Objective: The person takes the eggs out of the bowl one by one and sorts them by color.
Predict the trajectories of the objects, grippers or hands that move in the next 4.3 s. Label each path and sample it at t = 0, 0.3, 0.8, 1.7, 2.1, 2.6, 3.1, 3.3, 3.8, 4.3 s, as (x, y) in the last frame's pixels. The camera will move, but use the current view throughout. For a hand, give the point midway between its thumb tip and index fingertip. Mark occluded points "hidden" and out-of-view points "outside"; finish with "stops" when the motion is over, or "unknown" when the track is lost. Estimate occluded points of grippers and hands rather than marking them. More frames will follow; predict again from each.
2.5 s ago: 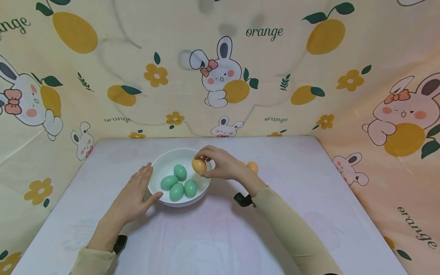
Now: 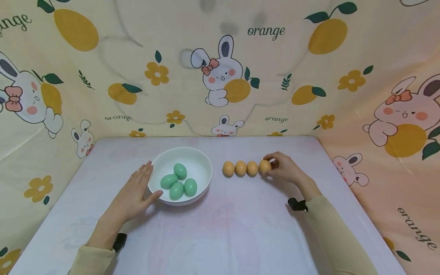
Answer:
right hand: (268, 167) (267, 168) (267, 169) (264, 163) (252, 161) (231, 164) (210, 167) (204, 171) (195, 179) (193, 185)

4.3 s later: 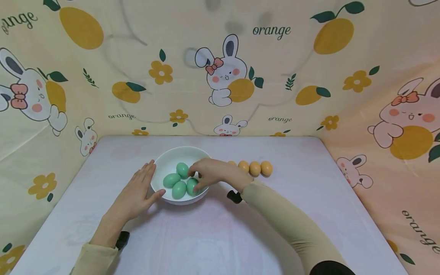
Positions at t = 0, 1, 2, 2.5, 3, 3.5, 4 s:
green egg: (192, 186) (192, 187) (191, 179) (201, 169) (219, 166) (230, 174) (232, 186)
right hand: (196, 185) (195, 188) (194, 180) (204, 170) (222, 167) (233, 175) (235, 187)

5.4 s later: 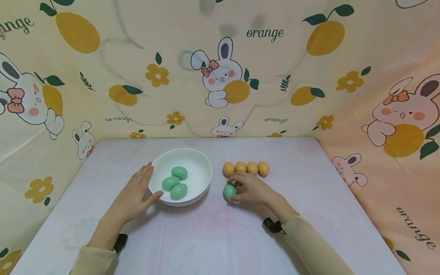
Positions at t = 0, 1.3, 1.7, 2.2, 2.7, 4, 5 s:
green egg: (179, 192) (179, 192) (179, 192) (177, 192) (175, 193) (179, 188) (184, 177)
right hand: (232, 192) (195, 182) (187, 187) (183, 188) (179, 191) (179, 190) (186, 180)

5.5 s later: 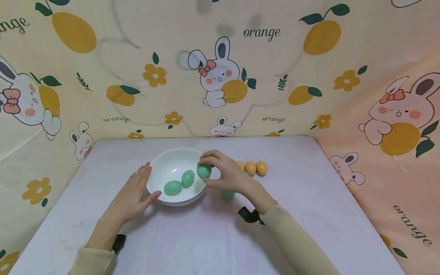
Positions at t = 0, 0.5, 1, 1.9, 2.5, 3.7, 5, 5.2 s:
green egg: (204, 170) (225, 170) (238, 177) (242, 190) stops
right hand: (206, 173) (227, 172) (240, 178) (244, 191) (243, 193) (229, 174) (190, 172) (189, 173)

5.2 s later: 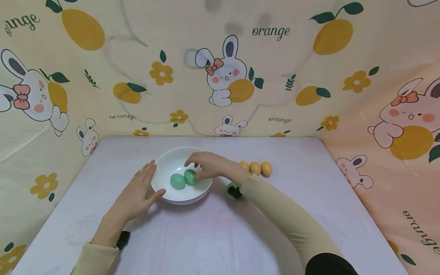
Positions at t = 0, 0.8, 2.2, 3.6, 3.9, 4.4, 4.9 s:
green egg: (190, 177) (190, 177) (196, 167) (246, 169) (256, 177) (260, 187) (259, 190)
right hand: (194, 172) (194, 176) (198, 168) (250, 170) (260, 177) (264, 187) (262, 190)

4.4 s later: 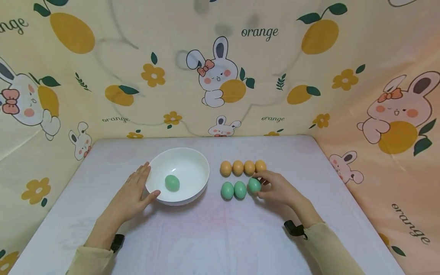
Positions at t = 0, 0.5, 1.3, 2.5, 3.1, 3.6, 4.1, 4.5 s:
right hand: (258, 185) (256, 189) (254, 184) (205, 173) (186, 176) (179, 179) (175, 182) (175, 183)

